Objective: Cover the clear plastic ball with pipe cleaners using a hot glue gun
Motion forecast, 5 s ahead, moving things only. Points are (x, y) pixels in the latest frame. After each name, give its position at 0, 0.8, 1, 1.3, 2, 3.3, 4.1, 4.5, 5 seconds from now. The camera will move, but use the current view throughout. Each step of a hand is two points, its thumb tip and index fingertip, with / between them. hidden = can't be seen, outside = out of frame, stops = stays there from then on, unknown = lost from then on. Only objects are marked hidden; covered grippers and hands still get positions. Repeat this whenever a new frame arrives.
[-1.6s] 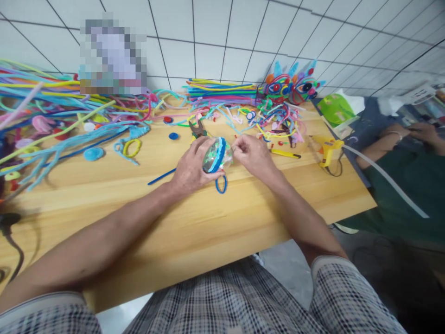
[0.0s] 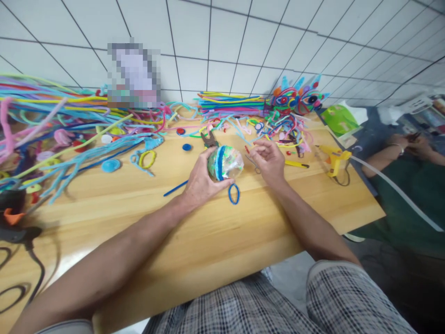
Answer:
right hand: (248, 151)/(255, 144) (255, 145)/(257, 150) (272, 140)/(263, 147) (269, 152)/(270, 169) (252, 166)/(251, 168) (296, 153)/(290, 153) (332, 123)/(340, 122) (282, 141)/(283, 151) (257, 158)/(256, 159)

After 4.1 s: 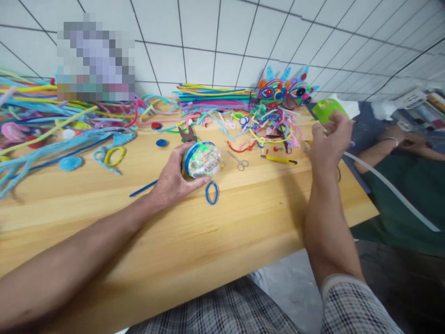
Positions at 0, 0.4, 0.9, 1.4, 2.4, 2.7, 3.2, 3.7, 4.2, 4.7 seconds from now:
clear plastic ball partly wrapped in pipe cleaners: (202, 161) (204, 161) (196, 154) (197, 156) (195, 151) (192, 149) (198, 156) (204, 152) (193, 155) (193, 155)
left hand: (210, 180)/(194, 144) (209, 182)/(196, 145) (208, 172)/(188, 139) (205, 173)/(189, 140) (198, 173)/(185, 135) (197, 171)/(179, 130) (200, 176)/(186, 137) (195, 170)/(183, 136) (199, 175)/(187, 135) (202, 177)/(189, 135)
right hand: (319, 114)/(328, 113) (264, 134)/(267, 146) (239, 154)/(239, 155) (221, 168)/(218, 158) (211, 171)/(211, 145) (210, 173)/(215, 140) (210, 178)/(216, 143) (211, 175)/(220, 143) (211, 177)/(211, 156) (212, 176)/(210, 153)

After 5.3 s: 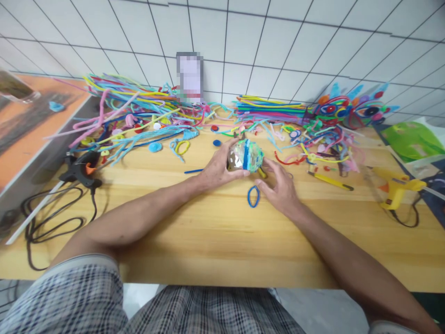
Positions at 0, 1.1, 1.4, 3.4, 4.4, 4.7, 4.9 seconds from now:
left hand: (248, 176)/(241, 138) (264, 212)/(277, 203) (257, 224)/(268, 209) (257, 224)/(261, 212) (252, 217)/(259, 202) (251, 212)/(257, 204) (248, 209)/(257, 202)
right hand: (256, 180)/(260, 158) (241, 211)/(240, 205) (237, 222)/(236, 228) (240, 222)/(235, 225) (240, 212)/(229, 215) (239, 209)/(233, 217) (238, 208)/(235, 216)

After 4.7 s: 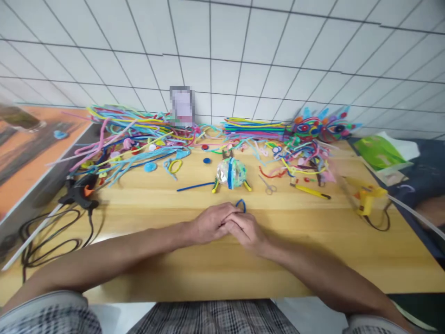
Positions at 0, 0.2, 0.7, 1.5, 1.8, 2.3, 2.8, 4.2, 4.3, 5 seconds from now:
long dark blue pipe cleaner: hidden hidden hidden hidden (296, 139) (312, 137) (290, 141) (274, 198) (269, 200) (276, 200)
left hand: (237, 225)/(243, 217) (235, 222)/(243, 215) (247, 229)/(250, 233) (249, 232)/(250, 236) (249, 232)/(249, 237) (248, 233)/(249, 237) (248, 234)/(248, 238) (247, 229)/(246, 220) (246, 227)/(248, 208) (250, 226)/(236, 237)
right hand: (225, 223)/(221, 230) (224, 222)/(223, 230) (313, 150)/(309, 155) (308, 144)/(300, 144) (311, 138)/(303, 136) (328, 134)/(323, 128) (317, 134)/(309, 132) (300, 175)/(293, 174) (290, 181)/(284, 181) (305, 177)/(298, 177)

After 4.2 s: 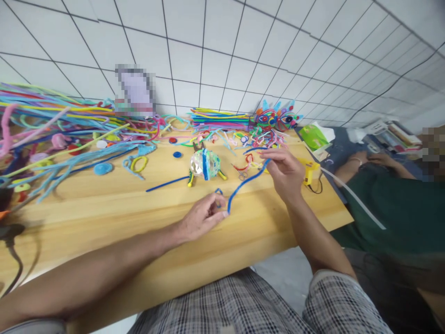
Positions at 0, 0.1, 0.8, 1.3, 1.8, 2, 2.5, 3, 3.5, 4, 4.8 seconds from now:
long dark blue pipe cleaner: (247, 181) (243, 184) (249, 183) (249, 181) (254, 180) (262, 181) (262, 181) (256, 176) (251, 170) (249, 185) (263, 155)
left hand: (227, 213)/(225, 206) (225, 212)/(225, 195) (229, 209)/(217, 223) (231, 209)/(222, 220) (230, 211)/(225, 213) (230, 212)/(219, 219) (235, 222)/(213, 226) (233, 213)/(219, 225) (234, 212)/(219, 222) (232, 212)/(220, 220) (211, 180)/(206, 180)
right hand: (265, 158)/(260, 158) (258, 164)/(254, 165) (269, 160)/(264, 161) (270, 158)/(270, 160) (282, 154)/(280, 154) (292, 151)/(282, 155) (299, 129)/(301, 140) (283, 116)/(284, 130) (266, 115)/(265, 124) (240, 196)/(243, 206) (256, 153)/(256, 166)

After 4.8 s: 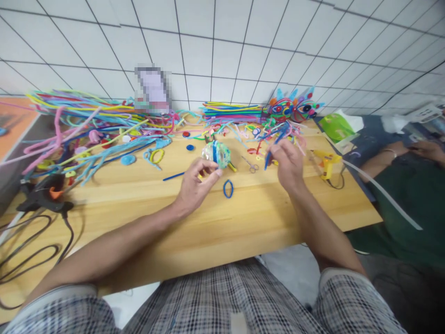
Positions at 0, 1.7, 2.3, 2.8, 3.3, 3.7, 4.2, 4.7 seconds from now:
clear plastic ball partly wrapped in pipe cleaners: (216, 155) (217, 171) stops
yellow hot glue gun: (330, 163) (285, 164) (257, 185) (250, 190) (252, 188) (254, 188) (258, 189) (258, 185)
long dark blue pipe cleaner: (274, 146) (241, 151) stops
left hand: (220, 170)/(216, 171) (222, 185)/(214, 157) (223, 184)/(214, 155) (224, 186)/(216, 156) stops
right hand: (266, 143)/(266, 157) (271, 170)/(270, 164) (247, 187)/(241, 181) (249, 184)/(237, 177) (248, 186)/(239, 175) (249, 185)/(238, 178) (250, 187)/(242, 183) (246, 187)/(244, 183)

